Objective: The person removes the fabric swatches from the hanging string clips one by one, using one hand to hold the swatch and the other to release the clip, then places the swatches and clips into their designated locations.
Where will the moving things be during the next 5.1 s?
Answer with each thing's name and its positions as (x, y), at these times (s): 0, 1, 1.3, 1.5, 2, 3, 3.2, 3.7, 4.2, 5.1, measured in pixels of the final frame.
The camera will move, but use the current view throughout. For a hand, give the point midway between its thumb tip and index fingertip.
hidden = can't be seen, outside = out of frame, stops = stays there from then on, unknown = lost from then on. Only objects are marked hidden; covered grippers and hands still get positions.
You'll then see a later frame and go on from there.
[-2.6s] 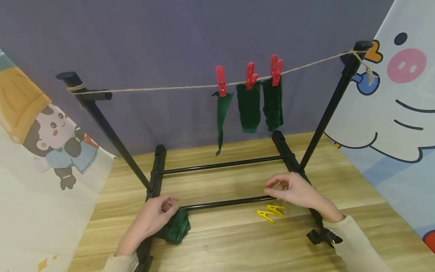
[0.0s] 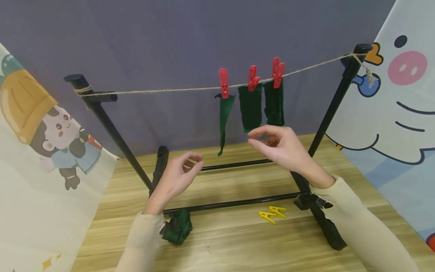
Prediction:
left hand: (205, 161) (208, 146) (210, 139) (211, 136) (216, 133) (219, 124) (219, 122) (222, 116) (226, 117) (220, 104)
right hand: (252, 141) (242, 126) (238, 113) (239, 101) (234, 76) (226, 81) (225, 80) (220, 93) (223, 92) (230, 81)

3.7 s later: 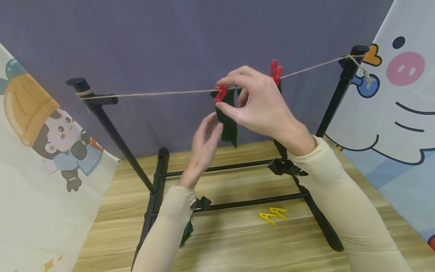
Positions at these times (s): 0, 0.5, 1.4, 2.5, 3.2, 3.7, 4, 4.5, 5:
dark green fabric swatch: (228, 122) (223, 121) (217, 124) (214, 131) (211, 145) (212, 155) (211, 159) (212, 164) (211, 169)
red clothespin: (221, 93) (221, 92) (226, 83) (233, 75) (238, 100) (237, 118) (236, 126) (235, 138) (237, 146)
left hand: (221, 118) (225, 119) (219, 105) (214, 115) (213, 133) (215, 143) (214, 147) (215, 154) (214, 160)
right hand: (219, 94) (221, 94) (228, 83) (237, 75) (241, 104) (240, 122) (239, 130) (238, 142) (240, 150)

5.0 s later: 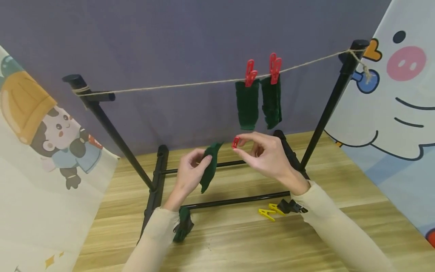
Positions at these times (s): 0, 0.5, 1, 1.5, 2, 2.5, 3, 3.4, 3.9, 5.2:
dark green fabric swatch: (210, 166) (210, 173) (208, 178) (205, 186) (201, 197) (191, 202) (186, 213) (182, 225) (181, 230) (181, 232)
red clothespin: (236, 143) (239, 150) (243, 158) (244, 168) (247, 177) (250, 183) (254, 186) (254, 188) (254, 202) (252, 216)
left hand: (213, 157) (212, 165) (210, 171) (206, 178) (202, 186) (193, 192) (187, 206) (184, 220) (182, 219) (188, 210)
right hand: (239, 147) (241, 154) (245, 160) (247, 170) (250, 181) (254, 187) (258, 190) (258, 191) (259, 209) (262, 210)

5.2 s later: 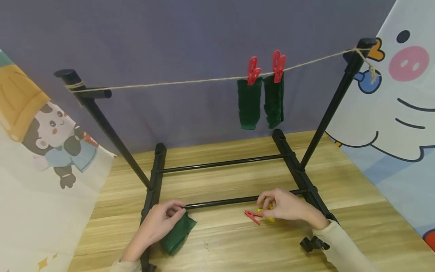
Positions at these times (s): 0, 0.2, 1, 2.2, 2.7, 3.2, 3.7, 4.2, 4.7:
left hand: (186, 210) (187, 207) (194, 198) (211, 174) (215, 164) (220, 146) (233, 129) (242, 114) (248, 104)
right hand: (261, 211) (262, 204) (262, 189) (260, 156) (259, 144) (262, 125) (268, 86) (264, 73) (260, 67)

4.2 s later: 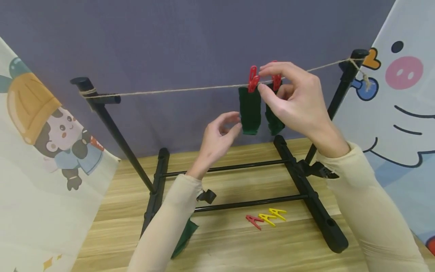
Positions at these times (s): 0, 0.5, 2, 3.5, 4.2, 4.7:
dark green fabric swatch: (250, 110) (251, 111) (244, 108) (230, 129) (223, 137) (219, 144)
red clothespin: (254, 79) (253, 80) (255, 87) (270, 76) (264, 98) (257, 115)
left hand: (243, 119) (248, 109) (244, 114) (226, 121) (220, 129) (215, 137)
right hand: (263, 80) (258, 75) (262, 90) (285, 71) (274, 96) (266, 118)

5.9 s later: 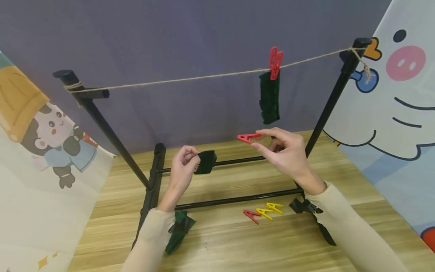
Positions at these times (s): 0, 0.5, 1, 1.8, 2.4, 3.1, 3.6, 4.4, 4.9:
dark green fabric swatch: (205, 162) (203, 171) (202, 177) (201, 185) (198, 195) (190, 211) (189, 215) (180, 230) (178, 231)
red clothespin: (248, 138) (247, 149) (245, 158) (244, 171) (239, 184) (239, 203) (237, 212) (235, 219) (235, 219)
left hand: (200, 156) (199, 164) (200, 166) (198, 177) (195, 188) (193, 198) (193, 205) (182, 223) (182, 218)
right hand: (259, 142) (255, 153) (253, 162) (251, 174) (247, 188) (246, 208) (243, 217) (242, 225) (243, 223)

